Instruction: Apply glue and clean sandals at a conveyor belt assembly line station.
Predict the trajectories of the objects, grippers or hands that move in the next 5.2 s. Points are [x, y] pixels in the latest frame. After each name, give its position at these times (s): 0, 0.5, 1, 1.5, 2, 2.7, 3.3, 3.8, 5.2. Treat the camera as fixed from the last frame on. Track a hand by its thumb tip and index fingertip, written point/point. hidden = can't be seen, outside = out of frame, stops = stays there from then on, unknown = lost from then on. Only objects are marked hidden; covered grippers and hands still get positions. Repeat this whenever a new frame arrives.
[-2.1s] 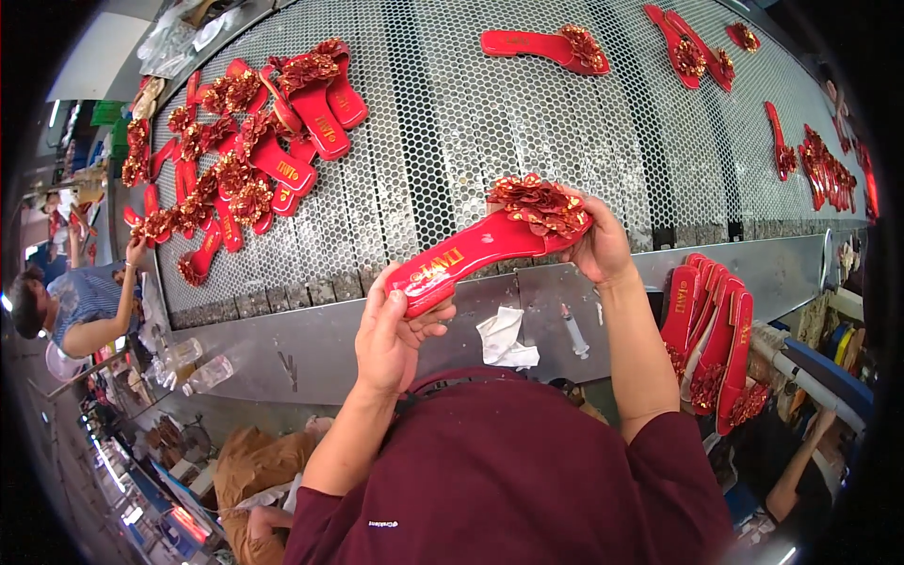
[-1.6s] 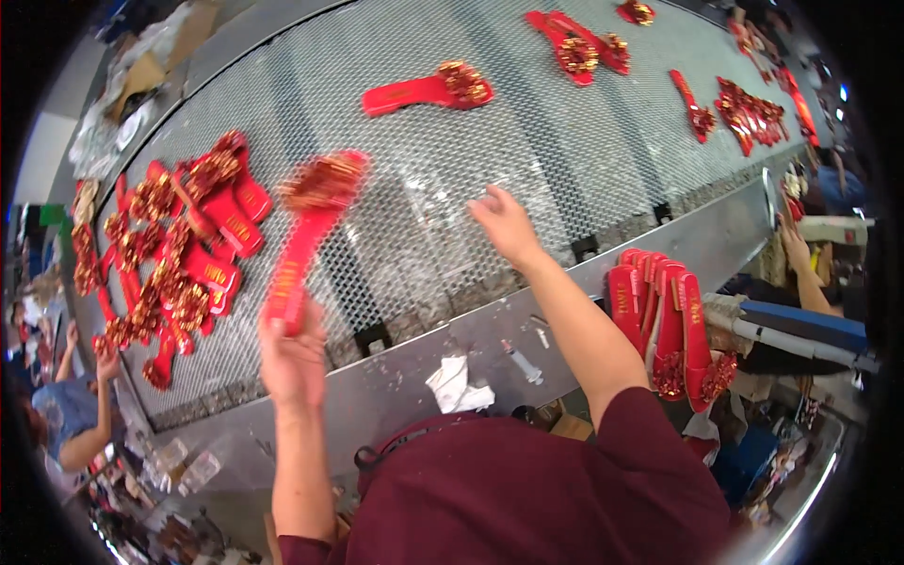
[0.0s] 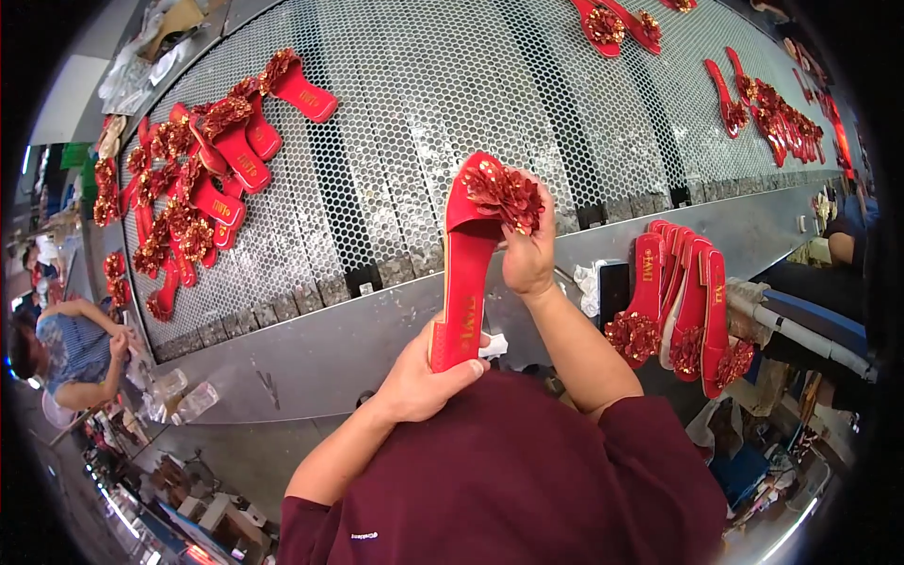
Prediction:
red sandal with sequin flower: [473, 254] [497, 248] [477, 248] [369, 115] [365, 94] stops
red sandal with sequin flower: [599, 24] [599, 24] [599, 24] [599, 24] [585, 18] [606, 52] [563, 151] [434, 280] [453, 274]
red sandal with sequin flower: [637, 24] [637, 24] [637, 24] [637, 24] [637, 24] [641, 48] [563, 226] [509, 269] [526, 262]
left hand: [478, 366]/[472, 311] [442, 336]/[438, 286] [431, 324]/[429, 283] [372, 181]/[378, 176] [430, 298]/[407, 265] [442, 298]/[418, 267] [502, 289]/[456, 227] [428, 283]/[424, 271] [449, 279]/[444, 268]
right hand: [503, 212]/[517, 173] [574, 236]/[515, 205] [543, 223]/[503, 210] [544, 133]/[568, 112] [587, 52]/[603, 18] [598, 83]/[618, 67] [568, 156]/[537, 153] [512, 291]/[527, 260] [537, 273]/[536, 280]

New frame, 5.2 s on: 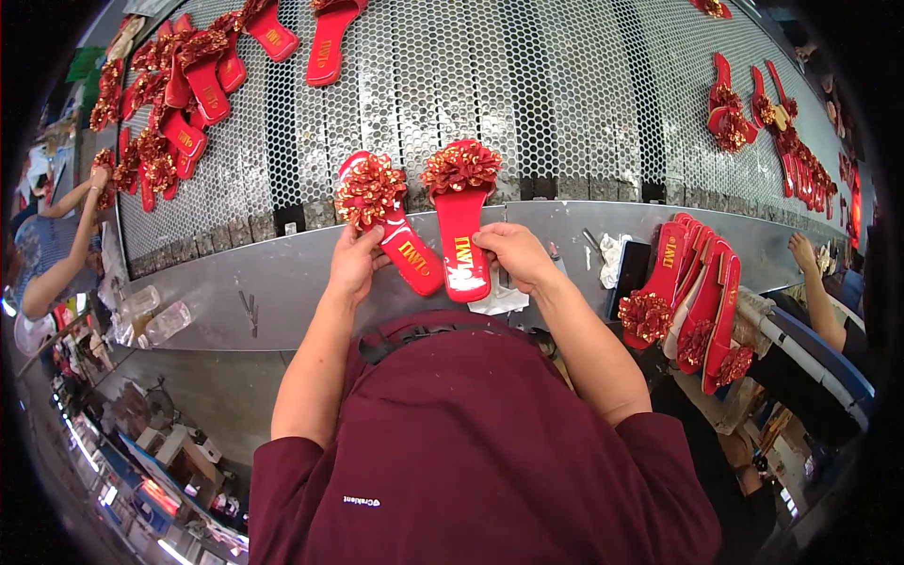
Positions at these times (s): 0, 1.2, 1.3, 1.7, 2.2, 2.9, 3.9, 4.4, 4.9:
red sandal with sequin flower: [390, 223] [409, 215] [391, 176] [389, 27] stops
red sandal with sequin flower: [460, 219] [502, 192] [497, 156] outside outside outside outside outside hidden
red sandal with sequin flower: [730, 129] [730, 129] [730, 129] [730, 129] [736, 123] [702, 53] [674, 72] [479, 226] [459, 227]
red sandal with sequin flower: [722, 89] [722, 89] [722, 89] [722, 89] [722, 89] [727, 81] [653, 131] [548, 218] [532, 224]
left hand: [380, 227]/[379, 215] [389, 208]/[391, 196] [368, 169]/[370, 154] [322, 148]/[297, 138] [400, 231]/[377, 206] [409, 235]/[387, 213] [444, 225]/[413, 196] [481, 232]/[483, 220] [452, 228]/[460, 225]
right hand: [474, 234]/[472, 242] [523, 210]/[511, 203] [521, 181]/[503, 167] [497, 89]/[521, 61] [712, 114]/[746, 135] [690, 80]/[709, 65] [660, 81]/[648, 80] [555, 213]/[530, 212] [531, 260]/[551, 232]

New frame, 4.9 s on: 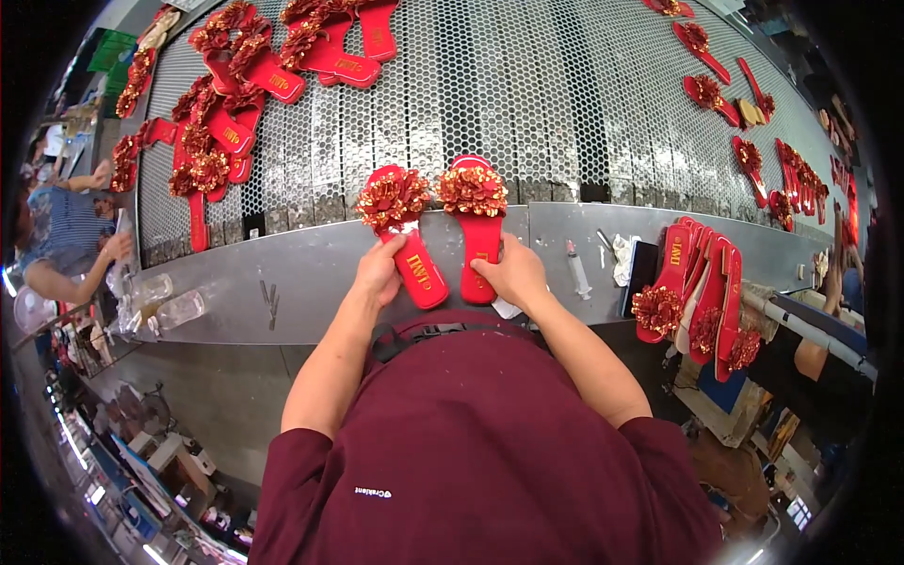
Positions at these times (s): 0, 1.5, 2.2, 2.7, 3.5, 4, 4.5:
red sandal with sequin flower: [404, 233] [446, 207] [443, 221] [438, 237] [513, 340] [495, 400] [502, 398]
red sandal with sequin flower: [479, 229] [506, 203] [520, 168] [438, 24] stops
clear glue syringe: [578, 271] [578, 271] [578, 271] [578, 271] [578, 271] [578, 271] [635, 264]
crumpled white cloth: [507, 308] [507, 308] [507, 308] [507, 308] [507, 308] [565, 268] [585, 273]
left hand: [401, 236]/[410, 233] [431, 209]/[437, 200] [426, 221]/[435, 212] [420, 231]/[441, 219] [512, 397]/[510, 337] [515, 394]/[498, 325] [524, 384]/[496, 319]
right hand: [476, 264]/[501, 236] [541, 221]/[522, 202] [550, 177]/[534, 158] [510, 242]/[499, 217] [553, 335]/[528, 310] [577, 305]/[573, 294] [631, 276]/[644, 264]

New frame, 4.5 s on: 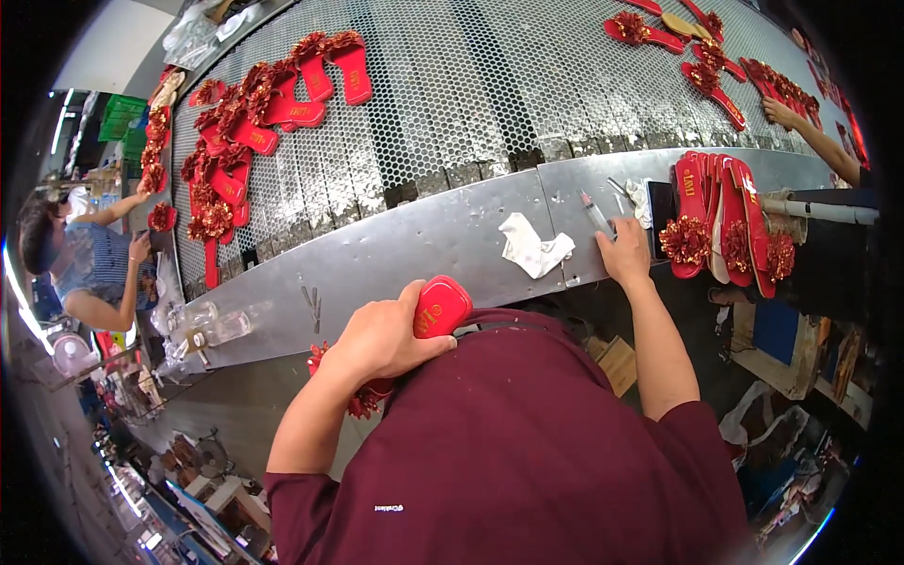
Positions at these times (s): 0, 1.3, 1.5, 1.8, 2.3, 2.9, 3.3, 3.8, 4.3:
red sandal with sequin flower: [395, 343] [425, 315] [429, 314] [436, 313] [447, 311] [460, 309] [469, 308] [482, 306] [492, 302]
clear glue syringe: [597, 218] [555, 231] [549, 235] [555, 240] [563, 251] [562, 265] [567, 263] [577, 259] [593, 249]
left hand: [449, 343]/[418, 287] [480, 315]/[439, 254] [484, 313]/[443, 252] unknown
right hand: [603, 234]/[616, 218] [588, 235]/[572, 225] [599, 224]/[570, 226] [611, 212]/[575, 229] [614, 221]/[582, 242] [599, 253]/[583, 264] [604, 254]/[589, 263] [614, 252]/[601, 261] [639, 226]/[615, 248]

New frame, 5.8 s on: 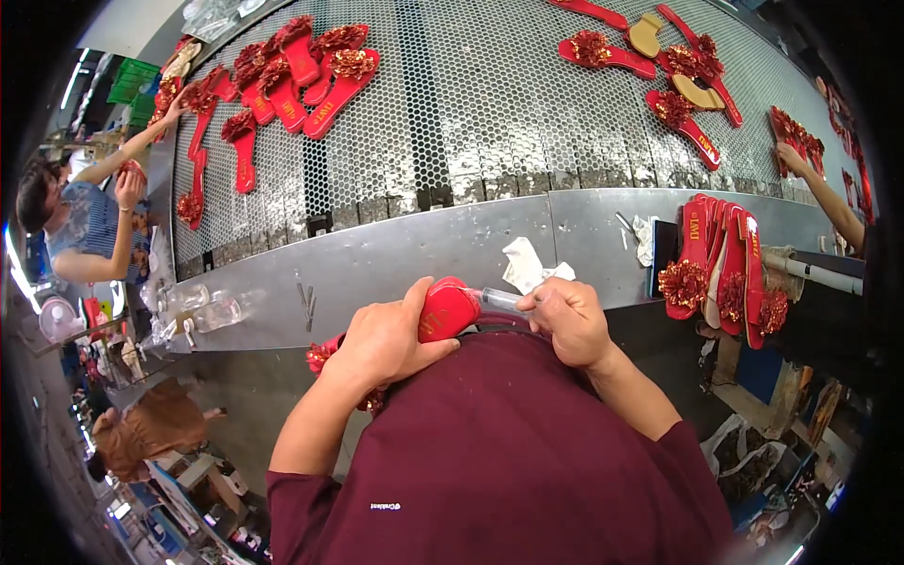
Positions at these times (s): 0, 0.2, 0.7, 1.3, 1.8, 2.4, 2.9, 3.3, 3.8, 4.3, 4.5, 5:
red sandal with sequin flower: [397, 340] [403, 339] [414, 337] [429, 335] [441, 333] [454, 334] [467, 333] [477, 332] [490, 329] [504, 327] [509, 327] [526, 326]
clear glue syringe: [504, 301] [510, 300] [524, 300] [542, 299] [557, 301] [574, 304] [588, 306] [599, 308] [612, 309] [624, 300] [628, 293] [635, 287]
left hand: [453, 344]/[422, 279] [458, 343]/[427, 278] [471, 341]/[438, 277] unknown
right hand: [540, 292]/[520, 311] [546, 293]/[526, 312] [561, 296]/[540, 312] [577, 295]/[558, 311] [592, 298]/[574, 311] [608, 302]/[591, 316] [620, 308]/[605, 320] [631, 309]/[616, 322] [642, 311]/[628, 324] [659, 305]/[641, 314] [663, 297]/[643, 306] [669, 289]/[646, 303]

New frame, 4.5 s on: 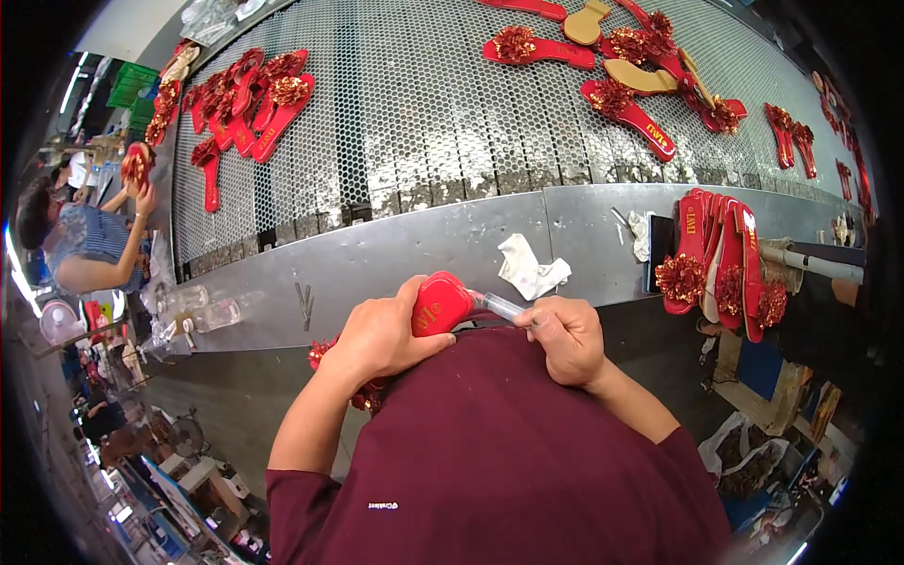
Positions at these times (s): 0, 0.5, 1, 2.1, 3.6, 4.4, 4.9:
red sandal with sequin flower: [394, 336] [407, 337] [418, 336] [441, 328] [644, 244] [791, 276] [797, 278]
clear glue syringe: [504, 308] [507, 304] [521, 311] [548, 295] [609, 252] stops
left hand: [448, 339]/[416, 278] [462, 340]/[430, 276] [473, 337]/[440, 274] [494, 331]/[463, 272] [583, 209]/[564, 198] [525, 265]/[519, 269] [537, 268]/[532, 274]
right hand: [537, 315]/[519, 322] [544, 307]/[525, 319] [562, 315]/[548, 324] [602, 317]/[587, 312] [654, 318]/[650, 292] [802, 324]/[798, 320] [810, 331]/[803, 325]

